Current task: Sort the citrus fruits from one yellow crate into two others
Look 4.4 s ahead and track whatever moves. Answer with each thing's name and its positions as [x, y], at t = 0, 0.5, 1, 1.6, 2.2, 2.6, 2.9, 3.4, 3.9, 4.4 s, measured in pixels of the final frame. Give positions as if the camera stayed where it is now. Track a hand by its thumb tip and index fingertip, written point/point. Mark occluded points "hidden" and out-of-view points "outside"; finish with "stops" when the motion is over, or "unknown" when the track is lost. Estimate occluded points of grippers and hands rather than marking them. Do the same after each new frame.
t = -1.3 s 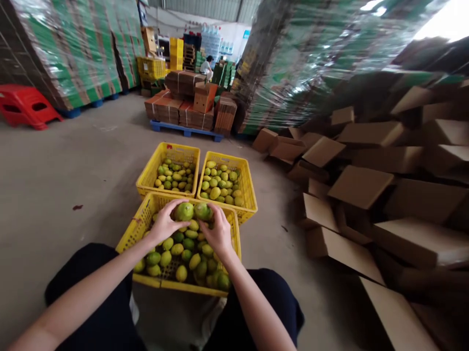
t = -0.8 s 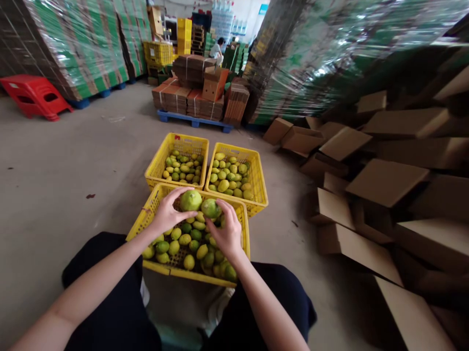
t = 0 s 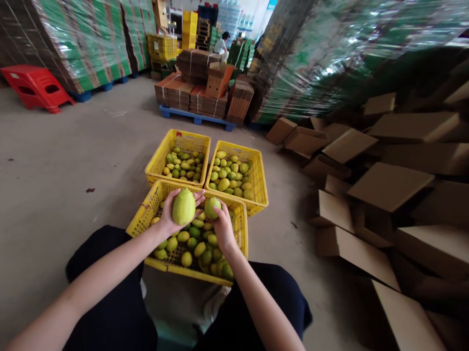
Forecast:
large green citrus fruit: [183, 207] [201, 206] [220, 206] [218, 207] [223, 203] [212, 212] [219, 206] [219, 203] [216, 202] [215, 206]
small green citrus fruit: [213, 208] [192, 219] [194, 199] [199, 201] [198, 200] [193, 207] [198, 200] [200, 200] [196, 196] [197, 200]
left hand: [182, 188]/[194, 195] [195, 201]/[197, 205] [202, 209]/[199, 191] [203, 211]/[205, 194] [204, 208]/[201, 191] [192, 194]/[200, 209] [203, 206]/[197, 193] [202, 209]/[199, 191] [191, 190]/[194, 192] [197, 196]/[197, 197]
right hand: [212, 207]/[210, 198] [182, 228]/[194, 205] [212, 208]/[224, 192] [215, 210]/[222, 192] [214, 206]/[224, 195] [212, 203]/[208, 209] [211, 210]/[222, 200] [210, 210]/[222, 194] [216, 207]/[222, 196] [223, 204]/[218, 200]

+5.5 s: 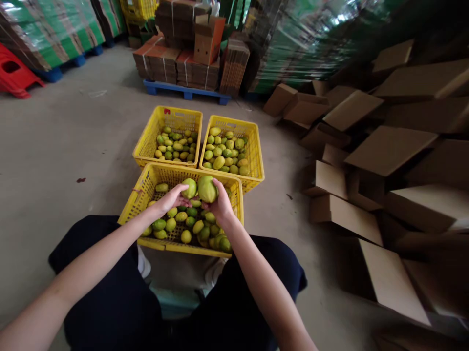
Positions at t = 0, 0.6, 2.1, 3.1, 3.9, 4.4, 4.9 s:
large green citrus fruit: [207, 189] [211, 188] [206, 185] [185, 196] [203, 193] [210, 186] [229, 188]
small green citrus fruit: [188, 188] [192, 187] [184, 183] [165, 192] [181, 189] [190, 184] hidden
left hand: [190, 185]/[194, 191] [192, 178]/[198, 197] [189, 194]/[185, 173] [174, 189]/[170, 184] [180, 186]/[180, 173] [187, 177]/[194, 178] unknown
right hand: [211, 176]/[204, 185] [218, 178]/[206, 188] [197, 194]/[211, 180] [181, 199]/[183, 193] [194, 194]/[204, 182] [213, 186]/[212, 182] [236, 177]/[224, 181]

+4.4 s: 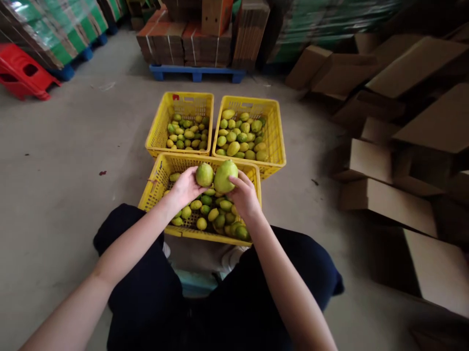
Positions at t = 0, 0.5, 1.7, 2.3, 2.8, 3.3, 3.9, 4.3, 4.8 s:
large green citrus fruit: [226, 176] [247, 177] hidden [263, 143] hidden hidden hidden hidden hidden
large yellow citrus fruit: hidden hidden hidden hidden hidden hidden hidden [228, 196] [264, 176]
right hand: [229, 176]/[227, 172] [254, 165]/[241, 170] unknown

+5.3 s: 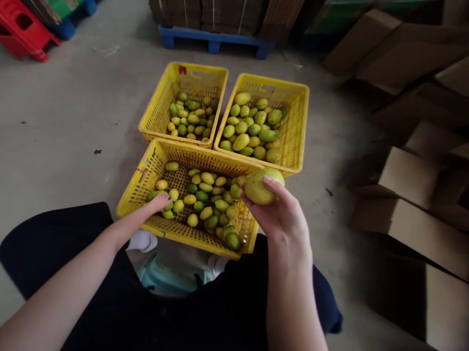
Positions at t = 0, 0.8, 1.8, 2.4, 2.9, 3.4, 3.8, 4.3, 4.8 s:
large yellow citrus fruit: [264, 186] [229, 197] [201, 191] [199, 188] [207, 191] [210, 192] [211, 191] [211, 191] [207, 186]
bumpy green citrus fruit: [155, 197] [187, 162] [174, 187] [178, 176] [174, 173] [176, 178] [177, 181] [179, 182] [180, 179]
left hand: [178, 213]/[174, 205] [177, 157]/[189, 145] [184, 204]/[188, 180] [174, 158]/[186, 165] [170, 157]/[182, 160] [175, 157]/[184, 162] [180, 167]/[186, 166] [180, 166]/[190, 166] [186, 193]/[190, 165]
right hand: [261, 176]/[265, 174] [219, 194]/[225, 189] [192, 200]/[205, 178] [199, 180]/[201, 176] [215, 168]/[206, 175] [222, 165]/[202, 174] [224, 166]/[204, 174] [223, 166]/[206, 173] [192, 191]/[208, 173]

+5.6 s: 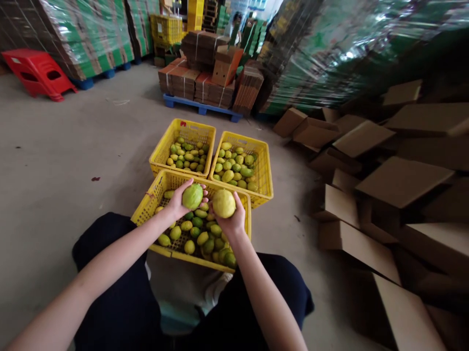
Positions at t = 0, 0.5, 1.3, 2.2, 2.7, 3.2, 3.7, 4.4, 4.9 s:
large yellow citrus fruit: [224, 204] [221, 199] [220, 197] [211, 209] [212, 208] [213, 214] [219, 205] [249, 202] [199, 283]
bumpy green citrus fruit: [192, 196] [191, 191] [199, 192] [191, 206] [187, 197] [192, 206] [192, 194] [195, 143] hidden
left hand: [194, 178]/[202, 186] [188, 182]/[198, 183] [205, 200]/[200, 181] [188, 191]/[192, 194] [185, 187]/[195, 187] [197, 193]/[200, 199] [191, 184]/[199, 186] [169, 172]/[171, 170] [182, 220]/[183, 213]
right hand: [232, 190]/[223, 193] [229, 188]/[217, 193] [214, 206]/[229, 187] [214, 198]/[211, 200] [219, 200]/[212, 198] [220, 201]/[212, 204] [226, 191]/[215, 192] [255, 196]/[246, 192] [181, 277]/[184, 265]

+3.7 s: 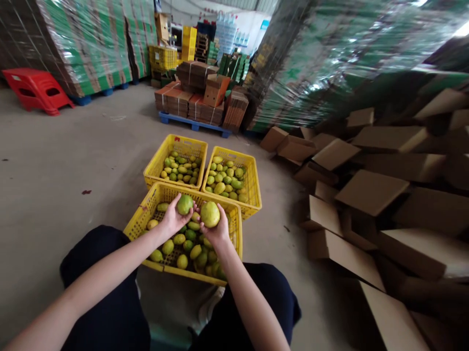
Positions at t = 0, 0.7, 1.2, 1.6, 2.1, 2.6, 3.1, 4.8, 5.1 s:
large yellow citrus fruit: [210, 214] [238, 212] [191, 294] [229, 204] hidden hidden hidden hidden hidden
bumpy green citrus fruit: [185, 205] [188, 157] hidden hidden hidden hidden hidden hidden hidden
left hand: [184, 196]/[191, 197] [163, 183]/[165, 182] [175, 230]/[175, 224] [164, 236]/[165, 228] [158, 241]/[158, 237] [164, 242]/[160, 243] [153, 242]/[155, 235] unknown
right hand: [216, 202]/[206, 203] [243, 205]/[234, 202] [173, 288]/[176, 276] [241, 199]/[236, 194] [219, 243]/[219, 234] [204, 233]/[205, 225] [207, 231]/[208, 221] [214, 232]/[212, 224] [213, 231]/[211, 222]

